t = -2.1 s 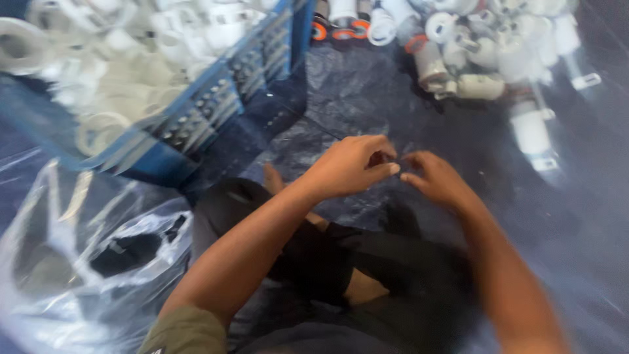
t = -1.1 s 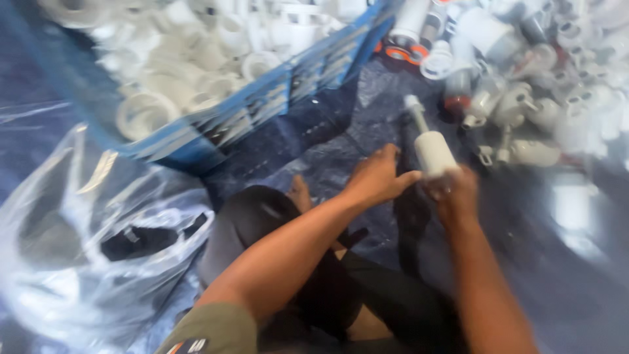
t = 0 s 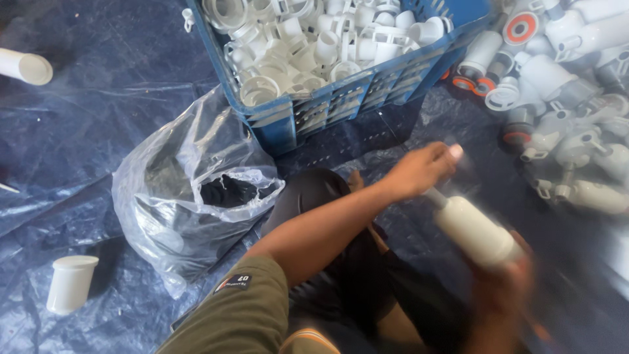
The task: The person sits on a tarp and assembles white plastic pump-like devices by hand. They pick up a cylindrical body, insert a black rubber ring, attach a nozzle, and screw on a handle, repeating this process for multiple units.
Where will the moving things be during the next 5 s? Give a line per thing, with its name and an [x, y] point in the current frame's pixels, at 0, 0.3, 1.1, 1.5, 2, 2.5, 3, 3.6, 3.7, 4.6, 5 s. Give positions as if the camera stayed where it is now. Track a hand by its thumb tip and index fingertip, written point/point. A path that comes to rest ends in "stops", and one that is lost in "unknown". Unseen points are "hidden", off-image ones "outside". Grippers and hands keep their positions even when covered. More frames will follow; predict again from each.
white cylindrical pump body with grey stem and orange seal: [474, 231] [482, 240] [540, 229] [571, 221] [570, 226] [592, 225] [575, 229] [532, 214] stops
white slotted nozzle cap: [260, 92] [260, 92] [434, 134] [502, 235] [463, 243] [470, 242] [458, 249] [454, 245] [454, 247] stops
left hand: [458, 152]/[453, 159] [431, 132]/[427, 126] [401, 124]/[407, 105] [473, 231]/[481, 226] [459, 219]/[461, 213] [463, 237]/[476, 218] [458, 240]/[471, 223] [460, 236]/[464, 224] [460, 236]/[464, 226] [467, 251]/[459, 234] [464, 243]/[459, 227]
right hand: [487, 244]/[487, 233] [467, 254]/[505, 251] [488, 233]/[496, 234] [534, 251]/[492, 223] [496, 242]/[482, 228] [491, 246]/[491, 232] [474, 246]/[482, 231] [469, 243]/[471, 232] [468, 243]/[470, 232] [460, 241]/[465, 236] [466, 244]/[471, 238]

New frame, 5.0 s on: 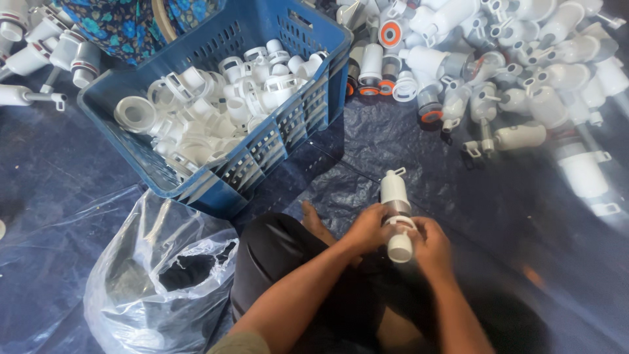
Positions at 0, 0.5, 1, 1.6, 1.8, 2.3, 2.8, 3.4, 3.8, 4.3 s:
white cylindrical pump body with grey stem and orange seal: [394, 193] [392, 192] [395, 188] [395, 186] [396, 187] [392, 188] [376, 159] [383, 192] [381, 195] [376, 193]
white slotted nozzle cap: [399, 240] [399, 244] [404, 230] [402, 228] [401, 223] [395, 227] stops
left hand: [403, 229]/[397, 216] [403, 232]/[400, 222] [402, 223]/[394, 211] [399, 216]/[395, 207] [394, 213]/[390, 205] [390, 213]/[394, 203] [342, 167]/[329, 159] [399, 207]/[382, 176] [402, 220]/[389, 192] [395, 217]/[372, 185]
right hand: [409, 229]/[412, 221] [400, 230]/[406, 224] [415, 224]/[416, 217] [414, 223]/[412, 214] [411, 220]/[411, 211] [410, 229]/[411, 217] [386, 250]/[396, 216] [377, 242]/[393, 222] [381, 231]/[399, 232] [384, 229]/[401, 232]

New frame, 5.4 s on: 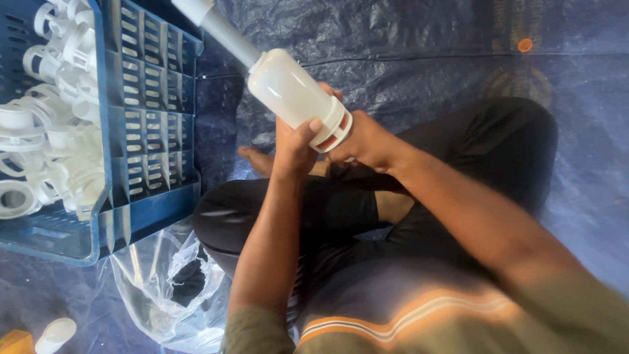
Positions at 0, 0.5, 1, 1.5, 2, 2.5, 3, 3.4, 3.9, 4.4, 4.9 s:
white cylindrical pump body with grey stem and orange seal: [288, 89] [292, 88] [292, 89] [288, 92] [302, 91] [299, 87] [284, 89] [285, 94] [291, 90] stops
white slotted nozzle cap: [333, 129] [336, 121] [340, 116] [339, 120] [338, 138] [343, 120] [336, 122] [339, 123] [343, 126] [338, 136] [339, 142]
left hand: [317, 124]/[326, 91] [328, 113]/[315, 83] [333, 104]/[309, 78] [329, 112]/[318, 84] [325, 134]/[340, 97] [333, 106]/[294, 79] [323, 106]/[297, 80] [326, 112]/[294, 80] [333, 121]/[329, 88] [323, 127]/[327, 89] [320, 131]/[328, 91]
right hand: [325, 155]/[323, 144] [320, 145]/[322, 120] [321, 130]/[333, 108] [320, 135]/[331, 112] [334, 165]/[323, 143] [323, 144]/[323, 129] [313, 135]/[325, 107] [314, 137]/[326, 106] [324, 149]/[324, 123] [331, 163]/[323, 148] [333, 161]/[320, 143]

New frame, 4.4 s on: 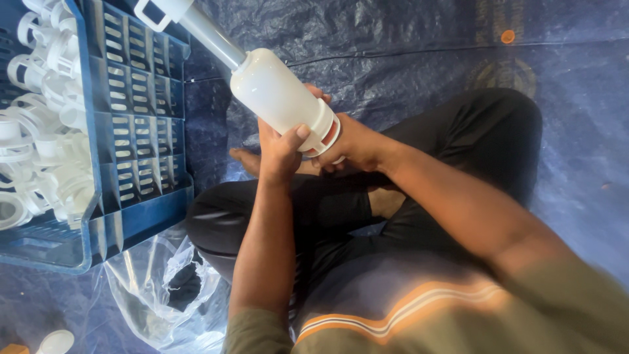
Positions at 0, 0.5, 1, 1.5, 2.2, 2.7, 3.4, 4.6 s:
white cylindrical pump body with grey stem and orange seal: [273, 94] [275, 95] [268, 89] [267, 90] [275, 93] [269, 89] [282, 93] [293, 101]
white slotted nozzle cap: [322, 136] [324, 142] [323, 121] [325, 121] [326, 140] [322, 122] [329, 141] [330, 149]
left hand: [305, 128]/[309, 90] [302, 132]/[310, 92] [309, 111]/[298, 81] [308, 114]/[299, 82] [302, 132]/[313, 89] [303, 111]/[308, 82] [309, 136]/[326, 93] [308, 143]/[315, 82]
right hand: [318, 164]/[310, 149] [320, 161]/[306, 144] [308, 141]/[323, 113] [307, 140]/[327, 113] [322, 157]/[311, 142] [308, 143]/[314, 113] [328, 166]/[318, 152] [328, 172]/[312, 149]

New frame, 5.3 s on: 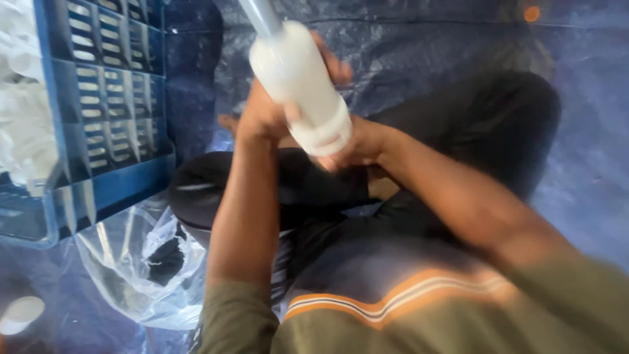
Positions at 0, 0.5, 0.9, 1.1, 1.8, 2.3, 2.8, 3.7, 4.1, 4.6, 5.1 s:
white cylindrical pump body with grey stem and orange seal: [294, 77] [291, 78] [295, 87] [281, 62] [300, 57] [299, 58] [319, 59] [330, 39] [313, 51] [314, 14] [317, 5]
white slotted nozzle cap: [327, 136] [321, 129] [319, 139] [319, 104] [333, 95] [337, 92] [338, 99] [355, 99] [328, 123] [356, 54] [363, 41]
left hand: [296, 114]/[309, 44] [294, 93]/[300, 28] [278, 97]/[302, 38] [295, 49]/[266, 25] [300, 31]/[264, 38] [310, 38]/[269, 34] [329, 60]/[326, 42] [354, 69]/[314, 12] [306, 120]/[303, 43] [182, 254]/[186, 252] [185, 243]/[189, 244]
right hand: [319, 163]/[301, 133] [306, 154]/[299, 126] [306, 167]/[294, 144] [305, 120]/[311, 92] [314, 112]/[332, 86] [313, 104]/[324, 70] [327, 121]/[326, 94] [340, 125]/[339, 105] [322, 132]/[316, 113] [347, 81]/[352, 42] [358, 72]/[359, 43]

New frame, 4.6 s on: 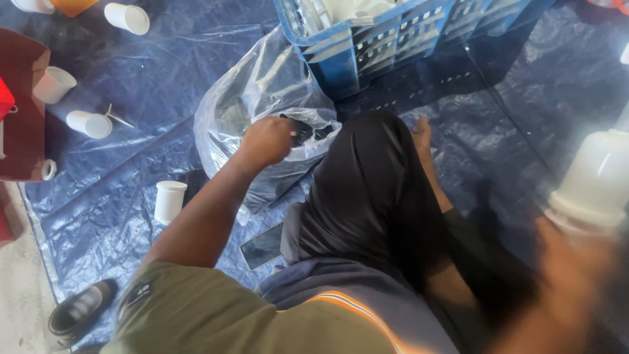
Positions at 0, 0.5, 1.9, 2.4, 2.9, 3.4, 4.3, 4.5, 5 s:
white cylindrical pump body with grey stem and orange seal: [599, 177] [602, 174] [590, 159] [572, 160] [572, 162] [564, 222] [552, 213] [555, 212] [557, 210]
white slotted nozzle cap: [578, 222] [587, 222] [561, 189] [573, 203] [565, 201] [569, 229] [555, 219] [557, 218] [564, 213]
black rubber ring: hidden hidden [552, 198] [573, 209] [564, 207] [570, 231] [555, 221] [559, 219] [564, 213]
left hand: [294, 133]/[294, 133] [283, 121]/[281, 124] [545, 189]/[549, 178] [549, 200]/[552, 187] [553, 197]/[548, 188] [570, 199]/[546, 199] [556, 193]/[541, 194] [559, 191]/[544, 197] [563, 183]/[547, 191]
right hand: [545, 222]/[584, 215] [554, 227]/[579, 218] [556, 218]/[584, 195] [597, 224]/[595, 215] [587, 224]/[581, 223] [612, 234]/[589, 235] [600, 220]/[580, 217] [602, 222]/[582, 218] [609, 217]/[588, 219]

